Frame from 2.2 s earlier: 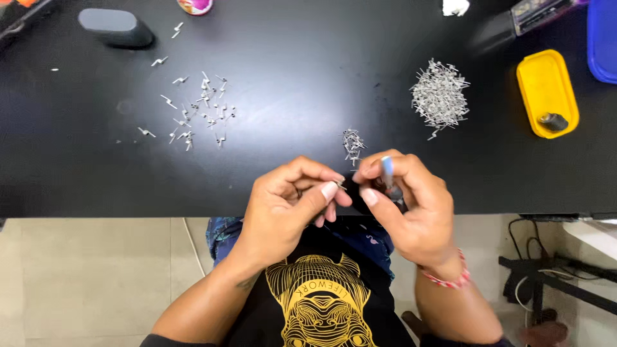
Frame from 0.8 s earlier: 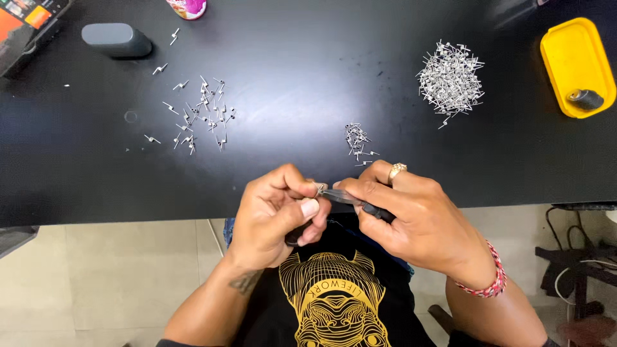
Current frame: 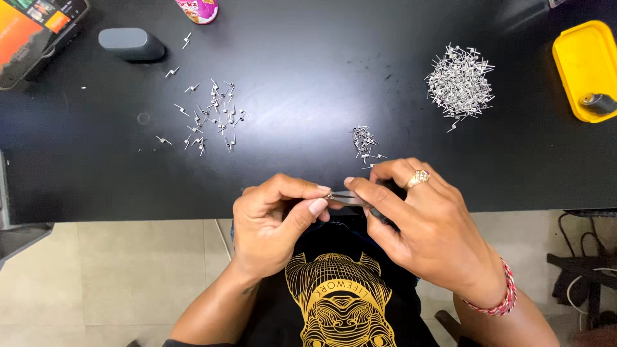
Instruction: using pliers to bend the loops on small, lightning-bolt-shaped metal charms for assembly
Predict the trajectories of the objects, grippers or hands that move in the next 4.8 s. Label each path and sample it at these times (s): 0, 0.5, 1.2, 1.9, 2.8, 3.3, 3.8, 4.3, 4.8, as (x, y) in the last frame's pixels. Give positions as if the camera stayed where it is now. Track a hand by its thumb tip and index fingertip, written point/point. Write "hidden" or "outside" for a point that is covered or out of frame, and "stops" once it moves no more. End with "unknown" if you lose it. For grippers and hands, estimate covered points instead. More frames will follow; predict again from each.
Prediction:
black-handled pliers: (366, 203) (373, 229) (370, 176) (387, 188) (362, 197) (361, 200) (360, 204) (363, 206) (354, 204)
black pin tool with pale yellow tip: (295, 229) (278, 243) (249, 174) (324, 208) (298, 218) (295, 195) (298, 204) (299, 224) (277, 205)
lightning-bolt metal charm: (329, 196) (295, 247) (219, 68) stops
lightning-bolt metal charm: hidden hidden hidden (353, 195) (318, 180) (317, 179) (321, 185) (318, 192) (319, 200)
left hand: (322, 201)/(322, 194) (294, 248)/(289, 233) (256, 170)/(256, 157) (344, 203)/(338, 184) (309, 185)/(314, 182) (318, 187)/(312, 174) (318, 198)/(313, 187) (313, 196)/(316, 193) (313, 204)/(312, 200)
right hand: (369, 202)/(351, 182) (364, 225)/(347, 208) (375, 169)/(368, 171) (360, 194)/(370, 189) (358, 199)/(340, 180) (360, 207)/(342, 188) (363, 213)/(341, 193) (362, 212)/(345, 193) (356, 204)/(340, 185)

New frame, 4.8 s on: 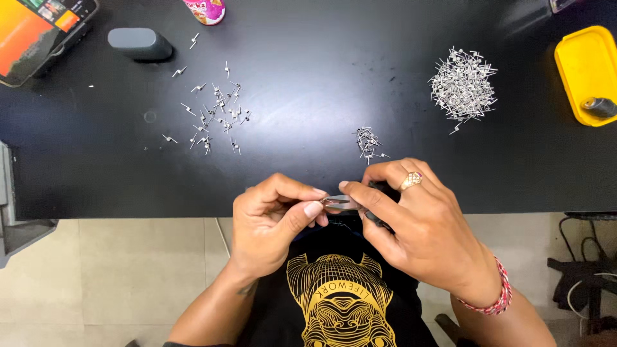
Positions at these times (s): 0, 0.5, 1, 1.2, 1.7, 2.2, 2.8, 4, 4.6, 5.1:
black-handled pliers: (360, 204) (393, 204) (384, 166) (417, 170) (400, 181) (360, 193) (360, 206) (361, 202) (388, 202) (379, 180)
black pin tool with pale yellow tip: (284, 205) (263, 186) (242, 168) (309, 194) (323, 204) (303, 214) (302, 213) hidden hidden (222, 183)
lightning-bolt metal charm: (325, 200) (293, 221) (250, 166) (236, 148) stops
lightning-bolt metal charm: hidden hidden hidden (383, 164) (351, 192) (322, 179) (321, 190) (324, 197) (269, 216) hidden
left hand: (319, 204)/(318, 199) (282, 218)/(283, 214) (236, 159)/(238, 147) (318, 192)/(323, 174) (340, 198)/(341, 184) (312, 187)/(317, 183) (312, 185)/(314, 191) (317, 203)/(318, 199) (261, 221)/(258, 211) (212, 163)/(215, 156)
right hand: (362, 204)/(346, 186) (382, 204)/(374, 192) (396, 159)/(382, 158) (391, 166)/(392, 163) (366, 197)/(380, 184) (366, 195)/(349, 178) (367, 208)/(344, 194) (365, 202)/(345, 184) (382, 200)/(371, 187) (392, 171)/(374, 174)

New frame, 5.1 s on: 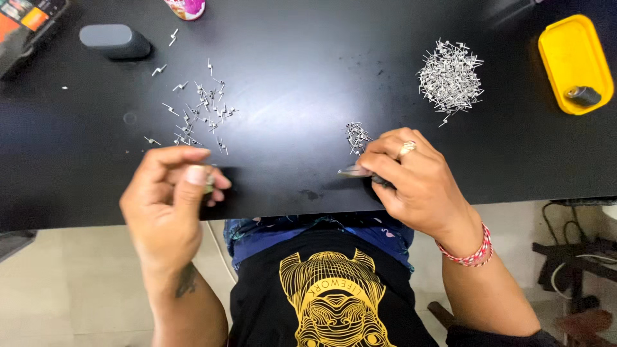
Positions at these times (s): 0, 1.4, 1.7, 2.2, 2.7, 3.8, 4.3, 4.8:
black-handled pliers: (369, 174) (364, 190) (351, 189) (350, 200) (354, 204) (347, 226) (390, 172) (363, 174)
black pin tool with pale yellow tip: (208, 184) (288, 216) (291, 217) (290, 210) (291, 238) hidden (178, 176) (286, 189)
lightning-bolt metal charm: hidden (308, 175) (312, 176) (309, 187) (315, 192) (306, 228) (186, 159) hidden
left hand: (197, 164)/(200, 156) (299, 180)/(306, 177) (302, 183)/(309, 180) (299, 181)/(303, 190) (312, 204)/(303, 205) (300, 222)/(301, 220) (168, 153)/(165, 140) (291, 191)/(294, 171)
right hand: (382, 165)/(364, 168) (358, 190)/(344, 172) (353, 188)/(334, 173) (351, 202)/(329, 190) (355, 204)/(334, 191) (352, 221)/(331, 206) (391, 171)/(380, 166) (370, 173)/(357, 169)

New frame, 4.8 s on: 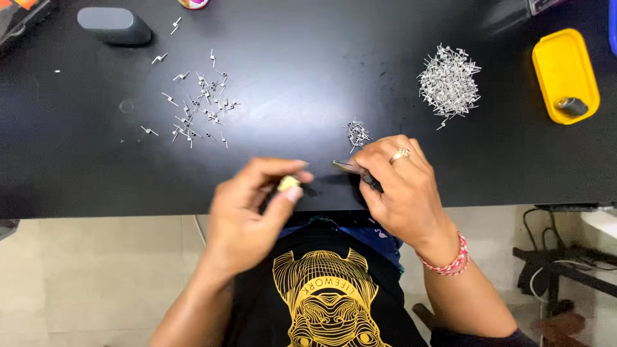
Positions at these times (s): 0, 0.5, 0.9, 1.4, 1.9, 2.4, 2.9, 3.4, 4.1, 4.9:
black-handled pliers: (362, 173) (350, 202) (382, 166) (373, 162) (365, 180) (340, 186) (341, 194) (346, 199) (338, 205) (332, 234)
black pin tool with pale yellow tip: (286, 184) (279, 177) (297, 200) (303, 198) (293, 203) (283, 209) hidden hidden hidden hidden
lightning-bolt metal charm: hidden (333, 186) (334, 181) (331, 179) (306, 169) (301, 171) (302, 178) (307, 187) (302, 200) (284, 240)
left hand: (292, 187)/(295, 167) (297, 173)/(301, 157) (317, 190)/(320, 177) (321, 187)/(320, 175) (298, 177)/(305, 168) (292, 179)/(297, 175) (298, 186)/(295, 183) (301, 199)/(297, 198) (298, 204)/(299, 200) (280, 240)/(275, 230)
right hand: (369, 171)/(357, 167) (347, 190)/(340, 194) (339, 178)/(353, 170) (342, 171)/(353, 158) (345, 184)/(345, 169) (341, 189)/(320, 171) (342, 199)/(320, 183) (346, 203)/(325, 184) (343, 205)/(323, 187) (334, 226)/(318, 210)

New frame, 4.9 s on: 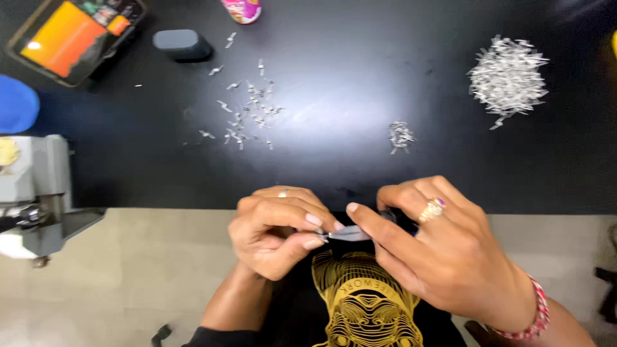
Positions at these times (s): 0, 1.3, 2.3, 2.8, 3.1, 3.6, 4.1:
black-handled pliers: (371, 232) (414, 133) (414, 182) (400, 181) (400, 183) (392, 186) (395, 194)
black pin tool with pale yellow tip: hidden (355, 179) (338, 198) (338, 201) (334, 178) (321, 182) (325, 203)
lightning-bolt metal charm: (324, 235) (282, 139) stops
lightning-bolt metal charm: hidden hidden (360, 161) (359, 166) (355, 160) (350, 166) (354, 177)
left hand: (319, 235)/(315, 225) (366, 184)/(375, 170) (352, 168)/(359, 164) (351, 170)/(357, 168) (355, 174)/(359, 154) (349, 172)/(342, 166) (351, 191)/(345, 184)
right hand: (374, 225)/(358, 208) (421, 133)/(413, 130) (406, 183)/(394, 169) (400, 183)/(379, 166) (400, 189)/(383, 171) (399, 195)/(377, 173) (402, 198)/(381, 182)

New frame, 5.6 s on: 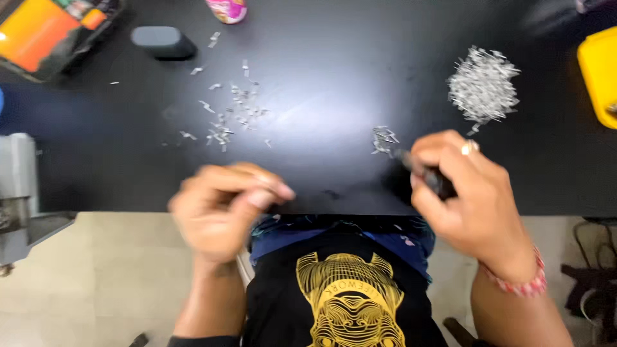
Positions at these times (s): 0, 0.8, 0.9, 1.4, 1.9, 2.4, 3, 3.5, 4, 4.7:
black-handled pliers: (424, 173) (430, 160) (416, 172) (399, 179) (386, 193) (378, 193) (371, 199) (376, 204) (384, 201) (368, 210)
black pin tool with pale yellow tip: hidden (333, 196) (334, 200) (330, 203) (311, 211) (318, 209) (299, 197) (309, 211) (312, 221) hidden
lightning-bolt metal charm: hidden hidden (369, 187) (362, 193) (330, 170) (338, 174) (333, 181) (336, 188) (327, 186) (329, 205)
left hand: (270, 194)/(267, 191) (351, 195)/(357, 181) (358, 198)/(363, 187) (355, 196)/(352, 192) (326, 177)/(329, 174) (333, 186)/(339, 171) (328, 181)/(326, 180) (332, 200)/(329, 195) (324, 194)/(323, 171) (317, 208)/(314, 205)
right hand: (418, 178)/(409, 169) (384, 168)/(402, 163) (379, 183)/(396, 176) (369, 188)/(383, 181) (379, 195)/(366, 177) (378, 196)/(359, 180) (376, 207)/(357, 188) (377, 209)/(359, 190) (384, 203)/(364, 184) (376, 206)/(360, 193)

